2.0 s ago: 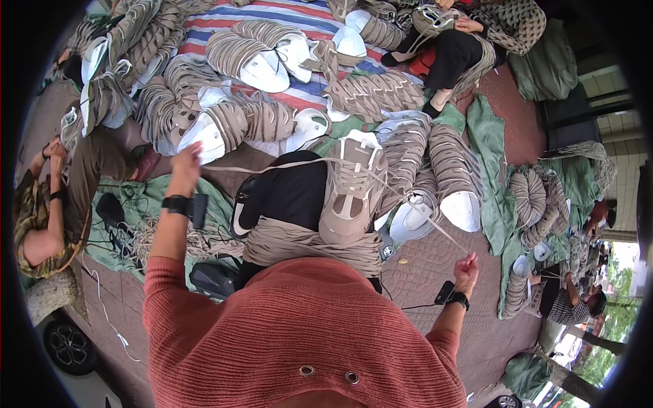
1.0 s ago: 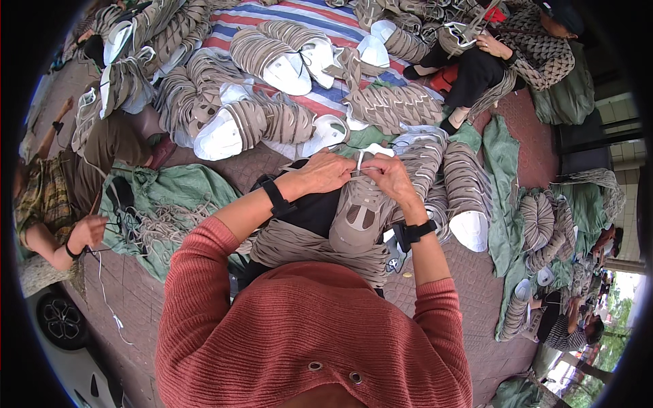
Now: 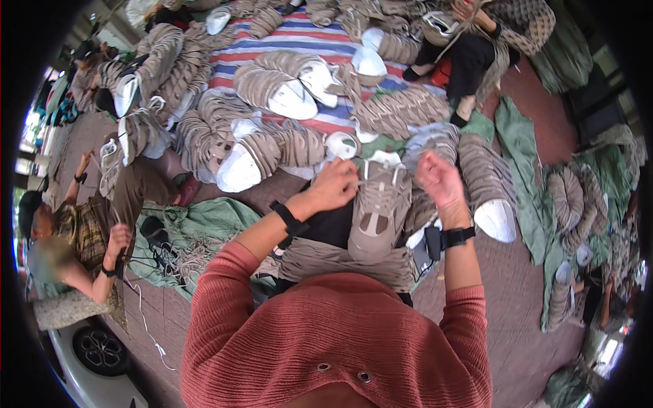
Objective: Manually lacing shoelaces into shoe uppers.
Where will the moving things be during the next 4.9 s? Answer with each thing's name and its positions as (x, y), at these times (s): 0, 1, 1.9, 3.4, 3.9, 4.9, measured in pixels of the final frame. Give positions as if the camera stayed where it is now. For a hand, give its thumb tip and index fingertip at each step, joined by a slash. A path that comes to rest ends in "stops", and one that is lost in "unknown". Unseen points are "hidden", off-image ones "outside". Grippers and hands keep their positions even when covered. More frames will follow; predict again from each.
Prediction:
left hand: (352, 190)/(352, 186) (368, 189)/(367, 186) (363, 180)/(365, 178) (383, 175)/(381, 172) (382, 190)/(386, 183) (201, 73)/(198, 73)
right hand: (432, 156)/(427, 157) (391, 174)/(392, 172) (385, 186)/(388, 184) (401, 190)/(397, 190) (397, 192)/(395, 194) (398, 182)/(394, 177)

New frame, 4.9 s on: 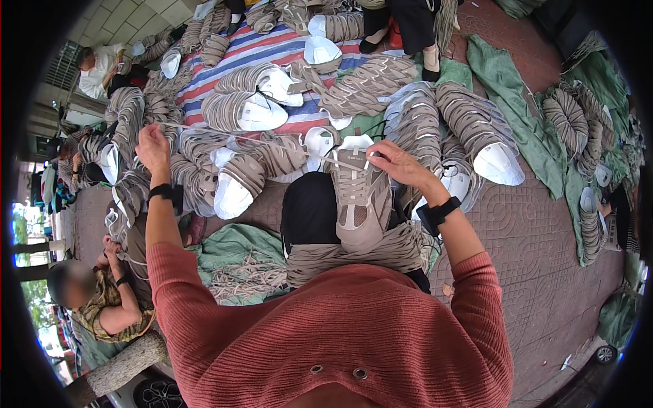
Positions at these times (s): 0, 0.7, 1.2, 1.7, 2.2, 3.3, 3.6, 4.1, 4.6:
taupe flat shoelace: (354, 175) (354, 181) (354, 176) (351, 177) (362, 177) (354, 174) (331, 181) (347, 172) (353, 170)
left hand: (158, 126)/(155, 127) (233, 119)/(237, 120) (215, 100)/(216, 100) (294, 126)/(297, 127) (350, 167)/(350, 156) (303, 141)/(294, 153) (242, 106)/(254, 124) (162, 161)/(166, 148) (218, 198)/(220, 192)
right hand: (373, 159)/(369, 155) (371, 179)/(370, 176) (376, 162)/(374, 157) (366, 170)/(364, 167) (380, 155)/(380, 150) (380, 159)/(377, 155) (351, 171)/(347, 158) (343, 167)/(344, 163) (460, 165)/(454, 164)

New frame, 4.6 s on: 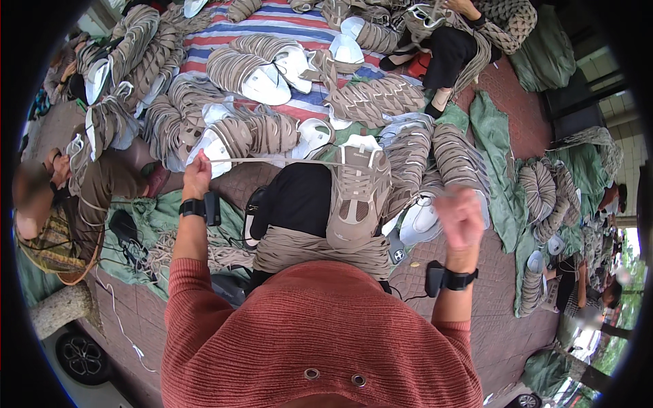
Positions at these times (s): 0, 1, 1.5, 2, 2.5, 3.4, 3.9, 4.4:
left hand: (194, 154)/(199, 149) (339, 166)/(337, 167) (338, 168)/(336, 170) (336, 155)/(333, 153) (363, 160)/(359, 156) (357, 160)/(355, 152) (357, 169)/(358, 163) (358, 169)/(359, 165)
right hand: (465, 201)/(461, 198) (358, 158)/(353, 157) (345, 167)/(344, 159) (457, 148)/(453, 145) (386, 166)/(383, 176) (391, 166)/(384, 162) (380, 175)/(379, 172) (377, 175)/(377, 176)

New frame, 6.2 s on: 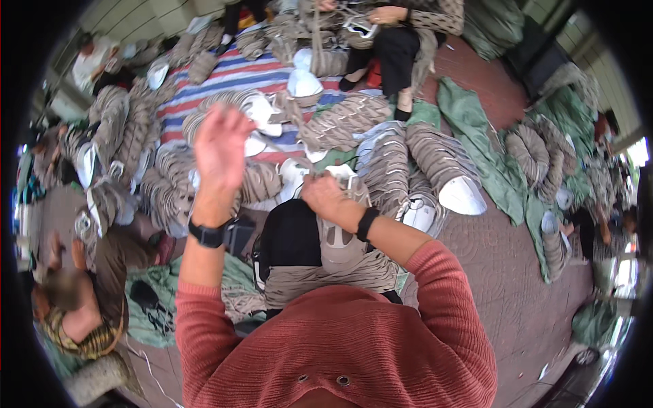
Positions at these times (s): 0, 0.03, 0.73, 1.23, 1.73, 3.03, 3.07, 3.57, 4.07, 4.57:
left hand: (224, 104)/(230, 113) (212, 111)/(216, 120) (264, 204)/(266, 199) (317, 194)/(315, 195) (322, 193)/(320, 193) (344, 192)/(342, 189) (344, 195)/(342, 192) (342, 189)/(343, 186) (345, 191)/(345, 187) (236, 173)/(235, 171)
right hand: (313, 195)/(312, 191) (314, 194)/(313, 191) (444, 165)/(437, 163) (353, 163)/(348, 166) (336, 190)/(331, 185) (363, 186)/(361, 190) (361, 188)/(360, 191) (355, 189)/(356, 193) (353, 189)/(356, 188) (356, 178)/(350, 180)

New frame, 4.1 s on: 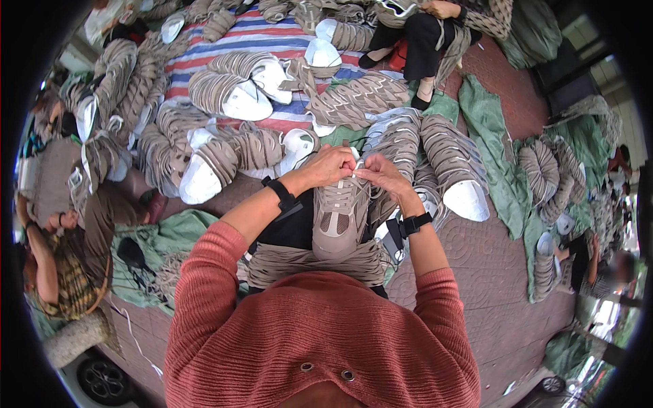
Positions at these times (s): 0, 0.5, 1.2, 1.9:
left hand: (348, 174)/(348, 170) (237, 140)/(235, 138) (330, 179)/(329, 171) (326, 178)/(325, 169)

